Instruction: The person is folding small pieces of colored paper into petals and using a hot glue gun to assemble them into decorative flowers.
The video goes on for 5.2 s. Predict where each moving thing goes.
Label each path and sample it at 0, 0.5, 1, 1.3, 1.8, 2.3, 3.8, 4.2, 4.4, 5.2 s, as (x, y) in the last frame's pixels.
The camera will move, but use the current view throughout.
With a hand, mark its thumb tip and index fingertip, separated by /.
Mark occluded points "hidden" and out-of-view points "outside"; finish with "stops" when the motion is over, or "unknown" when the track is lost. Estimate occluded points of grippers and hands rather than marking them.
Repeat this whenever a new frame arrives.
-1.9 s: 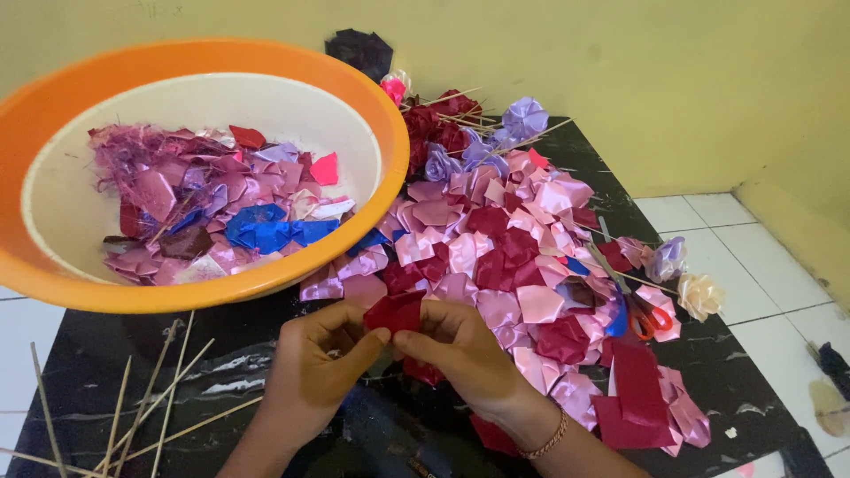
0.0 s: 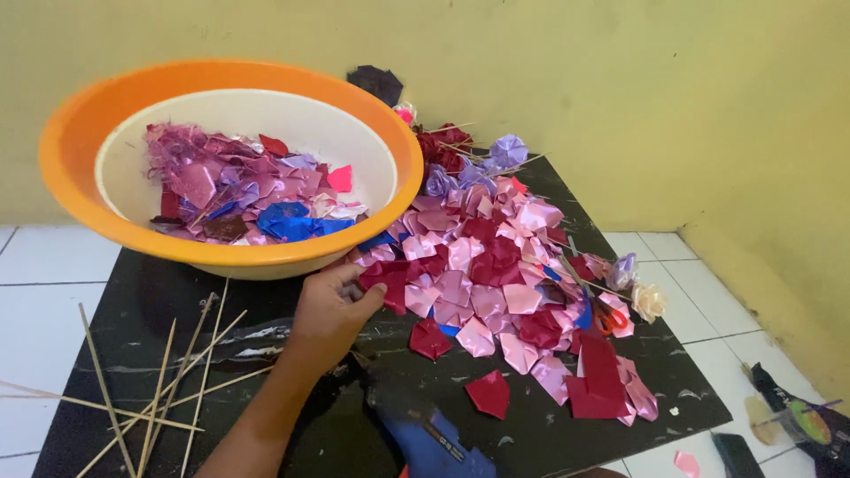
dark red folded petal: (385, 281) (380, 271) (384, 280) (393, 293) (398, 296) stops
blue hot glue gun: hidden hidden (523, 382) (510, 382) (509, 386) (504, 384) (509, 387) (509, 386) (514, 378) (514, 379)
left hand: (382, 284)/(385, 288) (371, 279)/(377, 281) (379, 287)/(384, 282) (385, 301)/(388, 305) (389, 305)/(387, 310) (393, 307)/(387, 311) (392, 304)/(396, 304) (394, 306)/(398, 306) (392, 303)/(397, 301) (392, 301)/(398, 299)

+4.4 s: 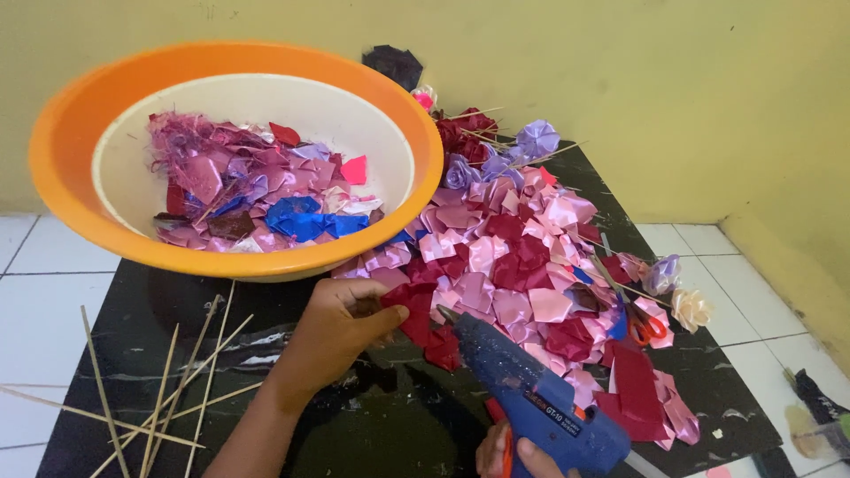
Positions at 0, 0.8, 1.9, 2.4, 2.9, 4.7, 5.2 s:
dark red folded petal: (410, 308) (410, 308) (409, 306) (411, 308) (416, 313) (366, 294) (376, 291)
left hand: (401, 317)/(406, 315) (401, 316)/(407, 313) (405, 310)/(408, 311) (404, 311)/(409, 311) (405, 322)/(412, 315) (361, 300)/(379, 278) (376, 295)/(389, 273)

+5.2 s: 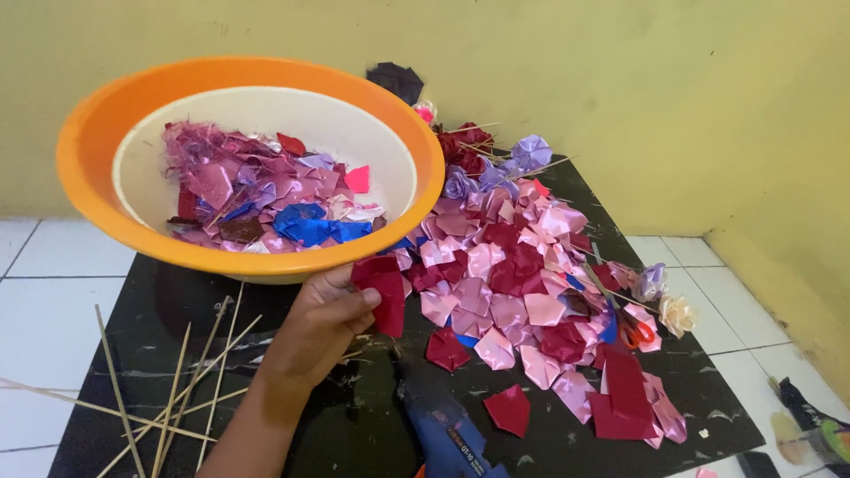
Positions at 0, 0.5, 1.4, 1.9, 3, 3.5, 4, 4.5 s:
dark red folded petal: (381, 289) (408, 296) (420, 297) (426, 307) (433, 322) (422, 320) (395, 300) (386, 295)
left hand: (381, 293)/(393, 273) (398, 307)/(408, 294) (408, 320)/(416, 316) (411, 327)/(419, 328) (416, 340)/(418, 345) (408, 338)/(417, 330) (387, 322)/(402, 302) (380, 315)/(394, 291)

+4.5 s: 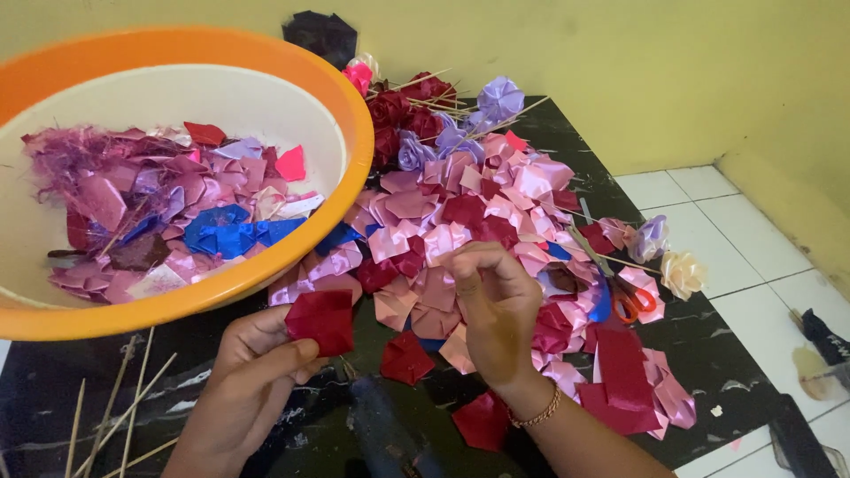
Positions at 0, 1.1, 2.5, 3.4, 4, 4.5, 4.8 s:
dark red folded petal: (321, 320) (326, 322) (355, 331) (354, 332) (312, 338) (278, 336) (297, 330)
left hand: (313, 349)/(333, 312) (317, 353)/(337, 314) (350, 360)/(353, 345) (350, 362)/(353, 347) (303, 363)/(328, 323) (265, 362)/(287, 337) (292, 355)/(310, 310)
right hand: (455, 267)/(450, 268) (431, 288)/(424, 286) (384, 356)/(395, 253) (377, 362)/(409, 241) (484, 257)/(482, 226) (462, 263)/(451, 255) (439, 292)/(430, 241)

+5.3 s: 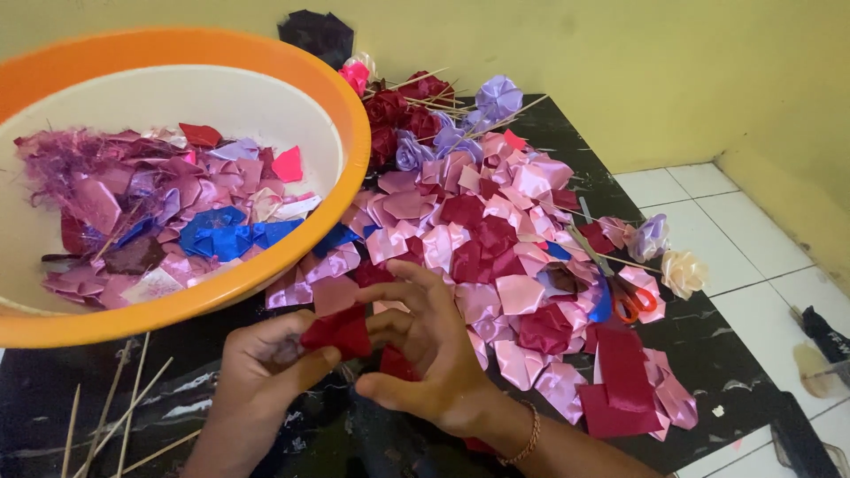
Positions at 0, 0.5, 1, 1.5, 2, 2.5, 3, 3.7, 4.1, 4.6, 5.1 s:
dark red folded petal: (340, 331) (358, 337) (361, 340) (361, 340) (352, 334) (354, 331) (366, 330) (355, 318) (357, 317) (354, 315) (333, 305)
left hand: (335, 363)/(342, 340) (350, 366)/(355, 353) (355, 368)/(360, 352) (352, 367)/(357, 351) (345, 360)/(350, 346) (346, 359)/(353, 340) (348, 351)/(357, 345) (346, 348)/(352, 343) (345, 346)/(355, 340) (342, 342)/(352, 344) (315, 326)/(327, 326)
right hand: (365, 389)/(390, 264) (373, 367)/(403, 259) (382, 361)/(397, 271) (379, 362)/(390, 274) (402, 356)/(389, 284) (368, 371)/(370, 292) (383, 333)/(379, 316) (365, 360)/(365, 304) (370, 363)/(361, 299) (364, 370)/(349, 309) (389, 314)/(393, 275)

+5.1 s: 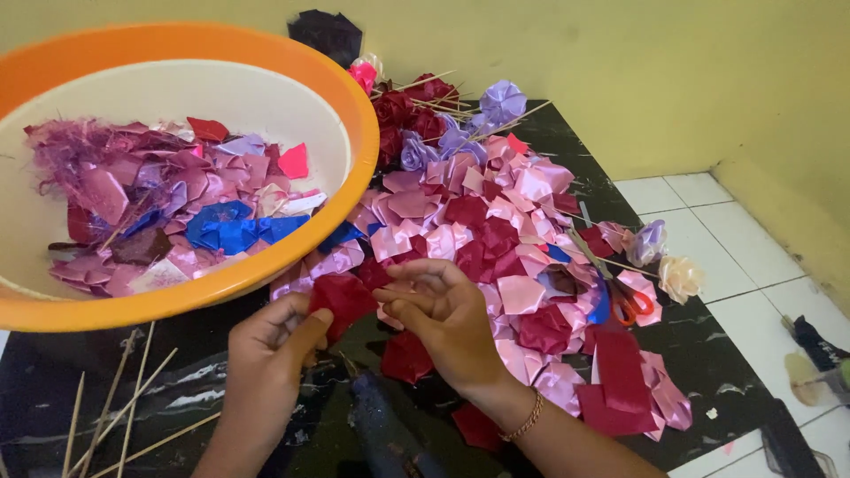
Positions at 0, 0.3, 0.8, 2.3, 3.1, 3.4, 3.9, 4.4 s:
dark red folded petal: (341, 300) (332, 300) (332, 300) (343, 301) (348, 302) (356, 307) (360, 312) (399, 258)
left hand: (324, 320)/(336, 320) (313, 319)/(324, 324) (314, 319)/(325, 324) (332, 323)/(340, 320) (337, 328)/(341, 328) (345, 338)/(340, 330) (345, 341)/(341, 338) (382, 264)/(388, 273)
right hand: (397, 309)/(402, 271) (393, 307)/(392, 273) (406, 292)/(390, 296) (421, 288)/(428, 320) (441, 271)/(432, 296) (420, 284)/(409, 291) (418, 289)/(429, 309) (488, 248)/(476, 234)

